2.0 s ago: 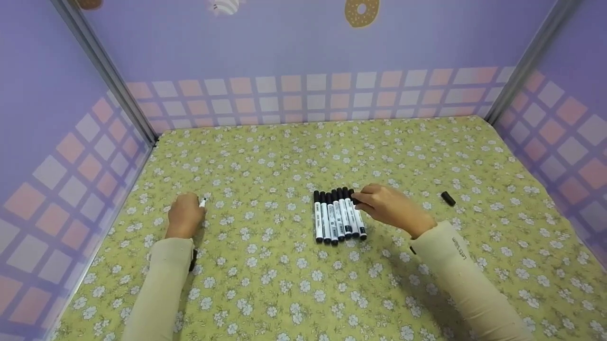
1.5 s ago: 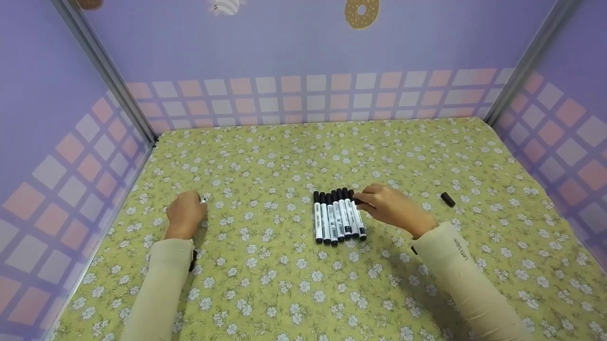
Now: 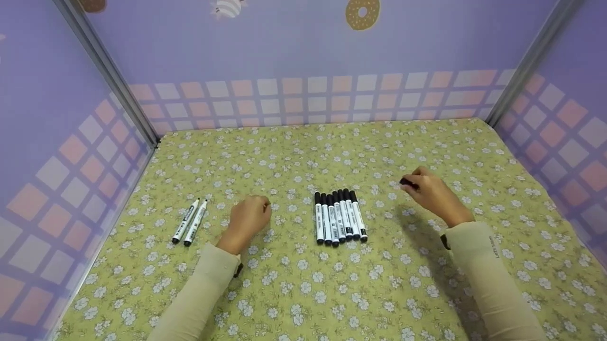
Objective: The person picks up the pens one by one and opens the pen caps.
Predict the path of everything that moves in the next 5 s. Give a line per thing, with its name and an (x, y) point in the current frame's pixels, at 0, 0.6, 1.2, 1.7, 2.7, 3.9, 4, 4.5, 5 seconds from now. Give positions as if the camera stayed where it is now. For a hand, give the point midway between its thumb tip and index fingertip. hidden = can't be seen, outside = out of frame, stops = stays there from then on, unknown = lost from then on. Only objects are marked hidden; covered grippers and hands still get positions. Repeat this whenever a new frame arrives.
black pen cap: (407, 182) (429, 178) (448, 185) (456, 193) (454, 197) hidden hidden hidden hidden
left hand: (268, 203) (287, 217) (292, 226) (298, 228) (303, 218) (313, 204) (313, 203) (315, 209) (310, 200)
right hand: (398, 181) (423, 176) (443, 182) (450, 191) (451, 193) (432, 181) (430, 181) stops

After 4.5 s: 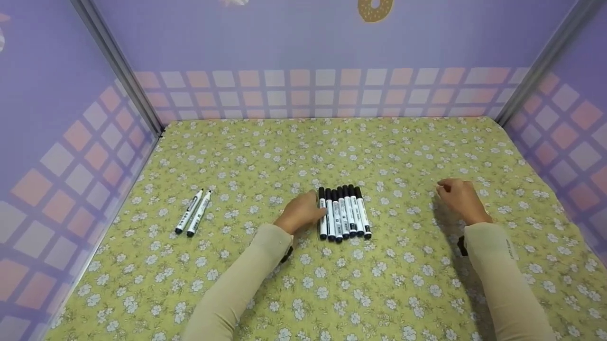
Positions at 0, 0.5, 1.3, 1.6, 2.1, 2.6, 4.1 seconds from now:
white marker pen: (322, 214) (318, 212) (317, 197) (320, 191) (325, 188) (333, 187) (341, 193)
black pen cap: (322, 193) (320, 191) (323, 186) (330, 182) (339, 187) (348, 187) (349, 192)
left hand: (320, 204) (315, 195) (312, 190) (319, 186) (324, 185) (334, 185) (343, 189)
right hand: (433, 182) (433, 182) (428, 183) (419, 183) (397, 184) (368, 182) (343, 190)

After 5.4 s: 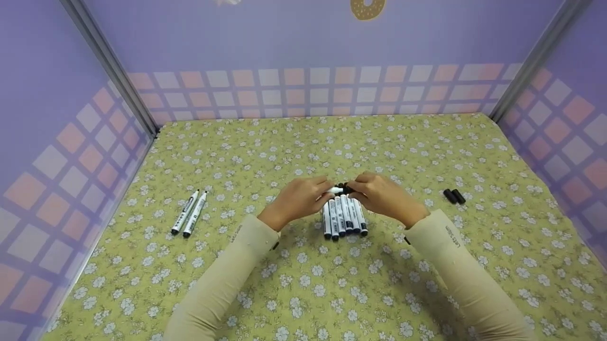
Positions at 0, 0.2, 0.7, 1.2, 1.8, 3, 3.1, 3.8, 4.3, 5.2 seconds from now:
white marker pen: (333, 190) (330, 189) (311, 183) (280, 176) (244, 178) (218, 195) (218, 196) (214, 197) (214, 197) (208, 209)
black pen cap: (349, 189) (349, 188) (350, 187) (353, 187) (353, 189) (354, 193) (354, 193) (354, 194) (354, 194) (372, 187)
left hand: (331, 188) (328, 187) (310, 180) (281, 175) (246, 180) (215, 198) (214, 200) (210, 201) (211, 201) (235, 182)
right hand: (345, 189) (345, 189) (345, 189) (346, 189) (347, 191) (347, 193) (347, 193) (347, 193) (347, 194) (362, 187)

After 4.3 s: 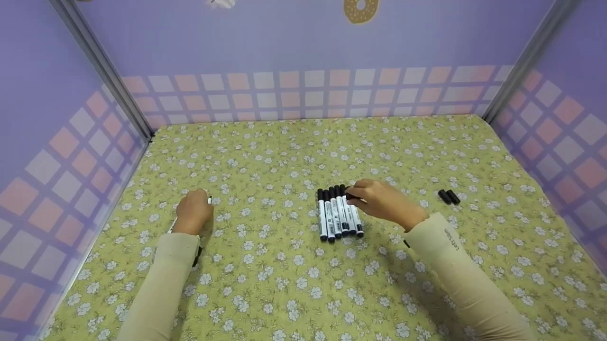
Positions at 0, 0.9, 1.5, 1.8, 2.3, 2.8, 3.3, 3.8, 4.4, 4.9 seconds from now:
white marker pen: (210, 200) (203, 212) (200, 220) stops
black pen cap: (350, 195) (367, 189) (392, 180) (403, 178) (421, 181) (431, 186) (435, 193) (436, 195) hidden hidden
left hand: (206, 205) (231, 185) (261, 187) (272, 189) (289, 194) (298, 198) (305, 199) (309, 201) (314, 202) (317, 209)
right hand: (342, 195) (358, 189) (381, 178) (394, 175) (414, 180) (423, 186) (426, 193) (428, 196) (427, 189) (427, 181)

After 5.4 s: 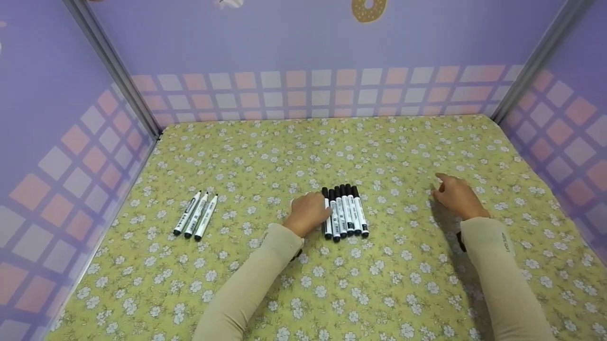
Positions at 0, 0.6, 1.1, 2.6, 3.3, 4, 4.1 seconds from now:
white marker pen: (327, 214) (318, 214) (319, 201) (322, 182) (335, 185) stops
black pen cap: (325, 192) (323, 191) (324, 191) (337, 180) (347, 185) stops
left hand: (322, 208) (317, 208) (311, 205) (323, 180) (333, 181) stops
right hand: (430, 179) (429, 180) (425, 179) (373, 176) (340, 183) stops

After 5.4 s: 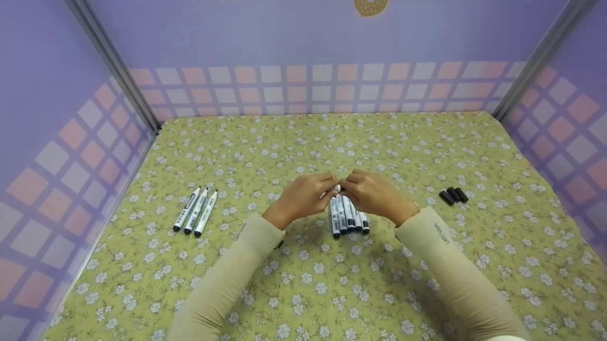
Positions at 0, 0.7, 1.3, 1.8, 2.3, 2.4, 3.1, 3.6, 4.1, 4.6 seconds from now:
white marker pen: (337, 188) (337, 188) (337, 189) (336, 189) (335, 189) (334, 189) (313, 185) (287, 176) (246, 170) (215, 173)
left hand: (336, 186) (337, 186) (336, 187) (334, 191) (334, 187) (332, 187) (311, 183) (288, 174) (248, 166) (215, 170)

